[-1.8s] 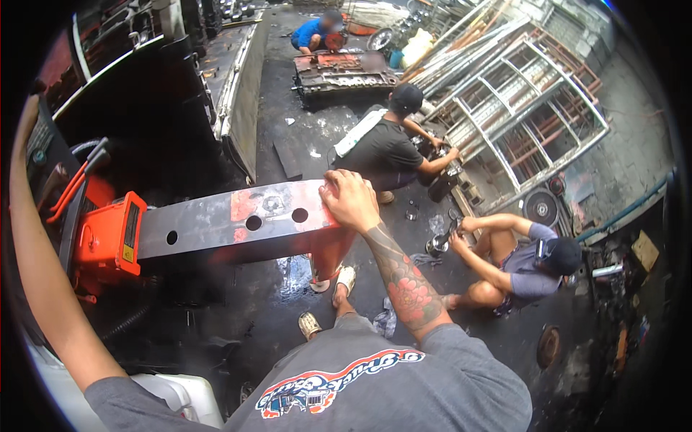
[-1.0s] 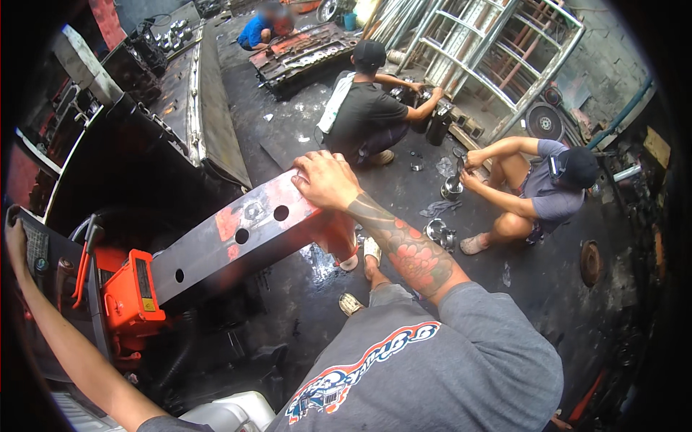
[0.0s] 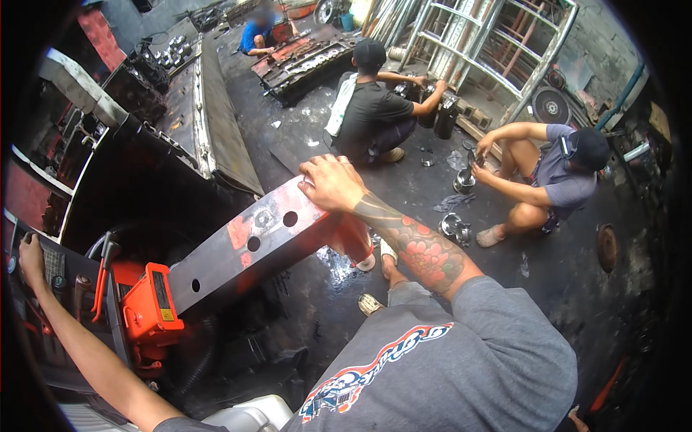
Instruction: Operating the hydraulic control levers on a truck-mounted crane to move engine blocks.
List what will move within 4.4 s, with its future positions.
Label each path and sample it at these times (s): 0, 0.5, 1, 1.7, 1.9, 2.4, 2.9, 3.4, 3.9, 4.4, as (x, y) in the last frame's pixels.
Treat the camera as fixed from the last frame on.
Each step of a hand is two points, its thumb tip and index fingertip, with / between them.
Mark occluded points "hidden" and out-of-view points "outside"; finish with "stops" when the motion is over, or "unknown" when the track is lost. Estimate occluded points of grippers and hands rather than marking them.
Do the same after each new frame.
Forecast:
black-knobbed crane control lever: (29, 240) (30, 240) (31, 241) (31, 248) (31, 248) (31, 248) (31, 249) (32, 261) (35, 263) (34, 281)
left hand: (34, 236)/(31, 235) (32, 234)/(30, 232) (34, 236)/(31, 234) (34, 243)/(35, 241) (34, 243)/(34, 241) (34, 243)/(34, 240) (34, 244)/(33, 241) (35, 253)/(33, 252) (37, 260)/(37, 256) (39, 280)/(39, 270)

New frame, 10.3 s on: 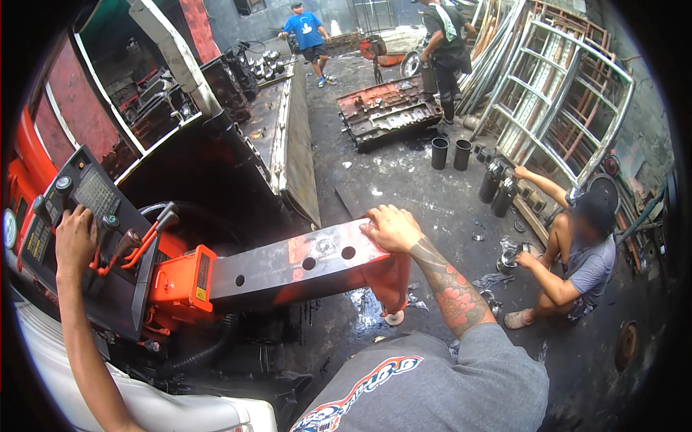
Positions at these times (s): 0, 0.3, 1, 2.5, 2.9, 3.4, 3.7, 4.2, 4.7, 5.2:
black-knobbed crane control lever: (79, 218) (79, 218) (78, 218) (89, 184) (92, 184) (84, 212) (76, 233) (84, 230) (82, 230) (77, 230)
left hand: (90, 221)/(86, 219) (90, 221)/(86, 220) (91, 221)/(86, 219) (93, 177)/(87, 177) (99, 176)/(93, 181) (92, 206)/(86, 203) (87, 233)/(82, 222) (101, 230)/(93, 223) (97, 231)/(91, 221) (93, 232)/(86, 218)

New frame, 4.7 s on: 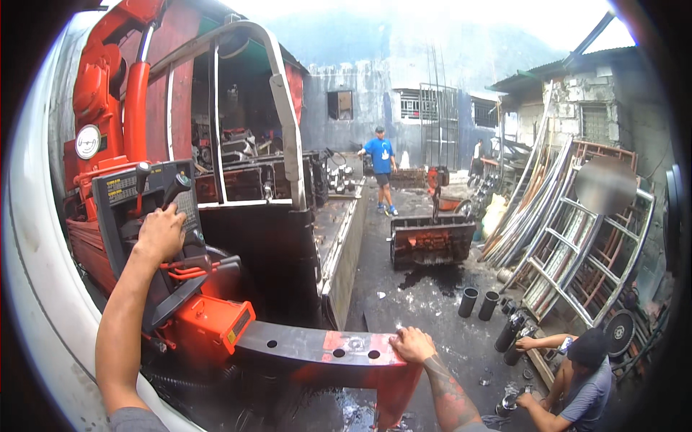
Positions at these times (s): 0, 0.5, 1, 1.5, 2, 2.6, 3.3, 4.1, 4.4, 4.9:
left hand: (180, 233)/(178, 222) (177, 231)/(177, 216) (175, 231)/(175, 217) (175, 232)/(175, 217) (174, 232)/(176, 216) (170, 227)/(173, 209) (163, 223)/(165, 206) (172, 228)/(173, 210) stops

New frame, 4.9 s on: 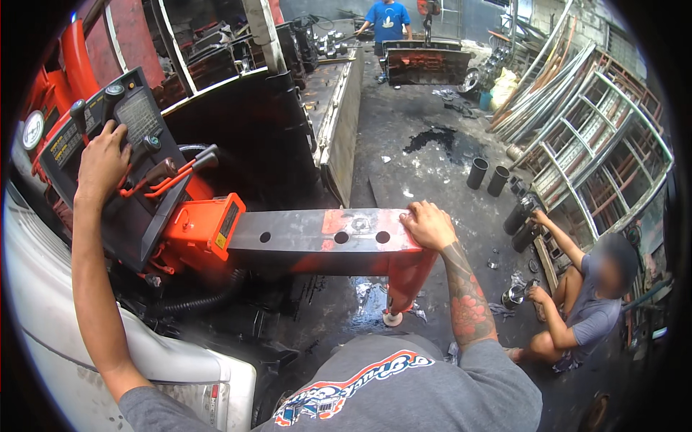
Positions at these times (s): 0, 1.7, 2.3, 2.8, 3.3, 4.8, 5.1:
left hand: (124, 147)/(121, 130) (136, 140)/(132, 139) (137, 143)/(132, 142) (136, 143)/(132, 142) (136, 143)/(132, 140) (128, 144)/(124, 140) (128, 141)/(123, 138)

